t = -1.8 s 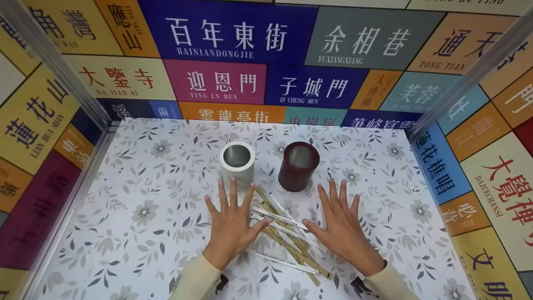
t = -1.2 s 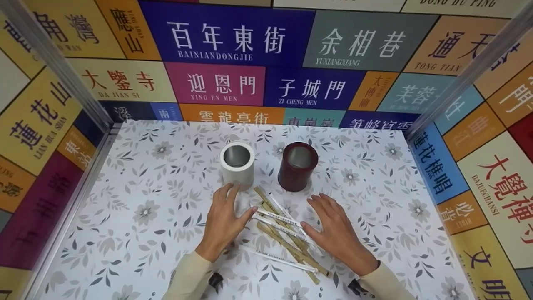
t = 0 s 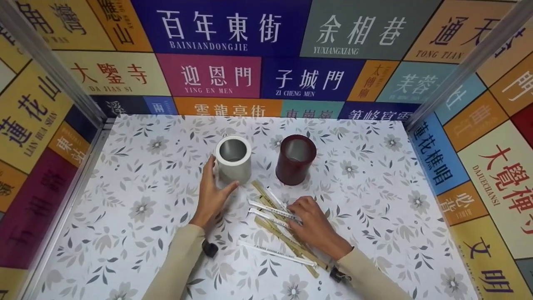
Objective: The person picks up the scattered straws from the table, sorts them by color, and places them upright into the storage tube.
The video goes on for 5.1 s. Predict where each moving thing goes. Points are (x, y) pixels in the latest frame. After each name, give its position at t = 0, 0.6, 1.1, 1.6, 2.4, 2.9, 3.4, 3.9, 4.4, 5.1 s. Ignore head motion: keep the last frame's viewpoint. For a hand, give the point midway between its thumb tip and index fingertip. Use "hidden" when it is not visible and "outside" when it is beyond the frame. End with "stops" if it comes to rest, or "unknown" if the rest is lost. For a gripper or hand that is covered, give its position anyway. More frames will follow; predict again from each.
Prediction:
white wrapped straw: (279, 212) (282, 212) (280, 201) (273, 165) (269, 121) (259, 144) (237, 159) stops
right hand: (292, 210) (292, 210) (291, 200) (280, 171) (266, 131) (259, 146) (260, 164) (265, 193) (284, 210) (289, 223)

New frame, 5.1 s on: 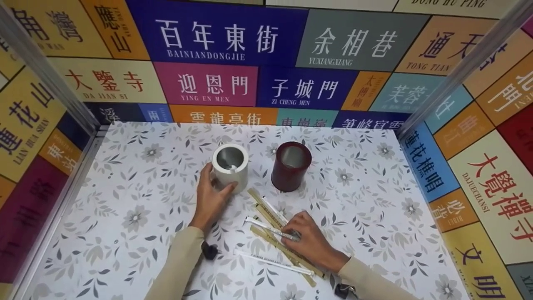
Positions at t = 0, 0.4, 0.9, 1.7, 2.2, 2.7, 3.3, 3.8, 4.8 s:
white wrapped straw: (281, 233) (280, 234) (284, 220) (265, 176) (254, 145) (238, 130) (227, 132) (226, 160) (220, 163)
right hand: (286, 231) (287, 229) (288, 217) (271, 176) (261, 144) (243, 128) (235, 131) (238, 152) (280, 200)

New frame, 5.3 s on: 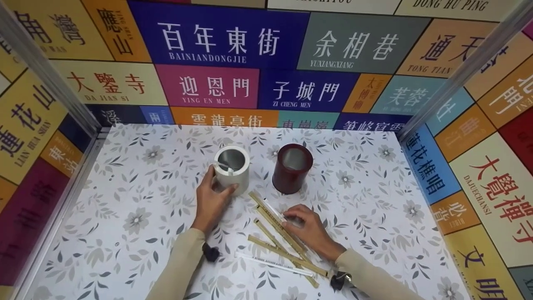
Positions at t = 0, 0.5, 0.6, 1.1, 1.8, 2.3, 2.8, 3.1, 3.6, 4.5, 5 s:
white wrapped straw: (283, 220) (283, 220) (283, 220) (286, 224) (291, 209) (274, 183) (265, 155) (256, 138) (244, 127) (223, 160) (223, 160)
right hand: (288, 216) (290, 220) (291, 220) (296, 221) (295, 204) (279, 181) (270, 154) (260, 140) (248, 130) (260, 180) (277, 219)

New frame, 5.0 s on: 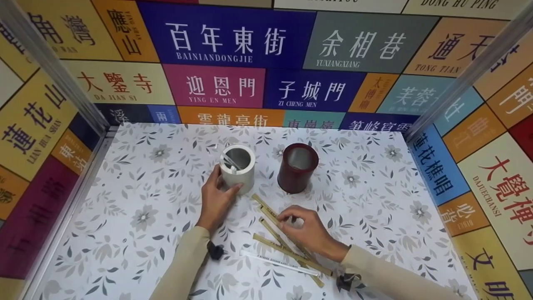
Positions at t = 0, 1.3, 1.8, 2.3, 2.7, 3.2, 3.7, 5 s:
white wrapped straw: (281, 263) (275, 252) (271, 204) (260, 159) (247, 138) (240, 137) (228, 157) (228, 157)
left hand: (237, 169) (236, 170) (235, 170) (236, 170) (235, 170) (235, 170) (235, 170) (266, 191)
right hand: (282, 218) (281, 248) (278, 201) (266, 156) (253, 135) (245, 135) (258, 159) (299, 216)

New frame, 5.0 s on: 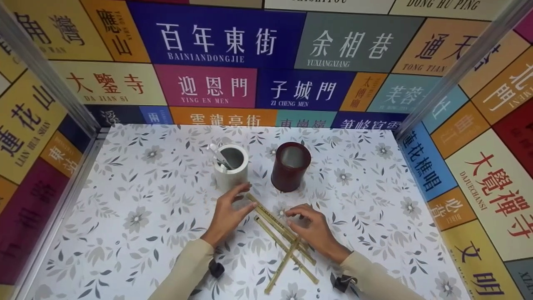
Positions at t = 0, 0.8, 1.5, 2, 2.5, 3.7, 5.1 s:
brown paper-wrapped straw: (284, 262) (284, 262) (284, 262) (290, 254) (291, 252) (310, 189) (299, 142)
left hand: (259, 189) (285, 178) (286, 165) stops
right hand: (292, 214) (298, 229) (290, 244) (292, 246) (295, 246) (316, 187) (305, 146)

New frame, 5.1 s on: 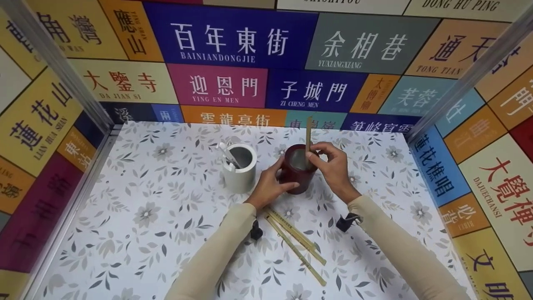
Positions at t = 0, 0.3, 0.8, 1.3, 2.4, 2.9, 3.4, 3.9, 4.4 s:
brown paper-wrapped straw: (308, 143) (305, 155) (296, 147) stops
pair of brown paper-wrapped straws: (294, 232) (294, 232) (294, 232) (294, 232) (294, 232) (290, 220) (293, 222) (298, 226) (299, 228)
right hand: (314, 147) (317, 155) (317, 182) (302, 210) (291, 218) (292, 219) (296, 220) (299, 224) (301, 223)

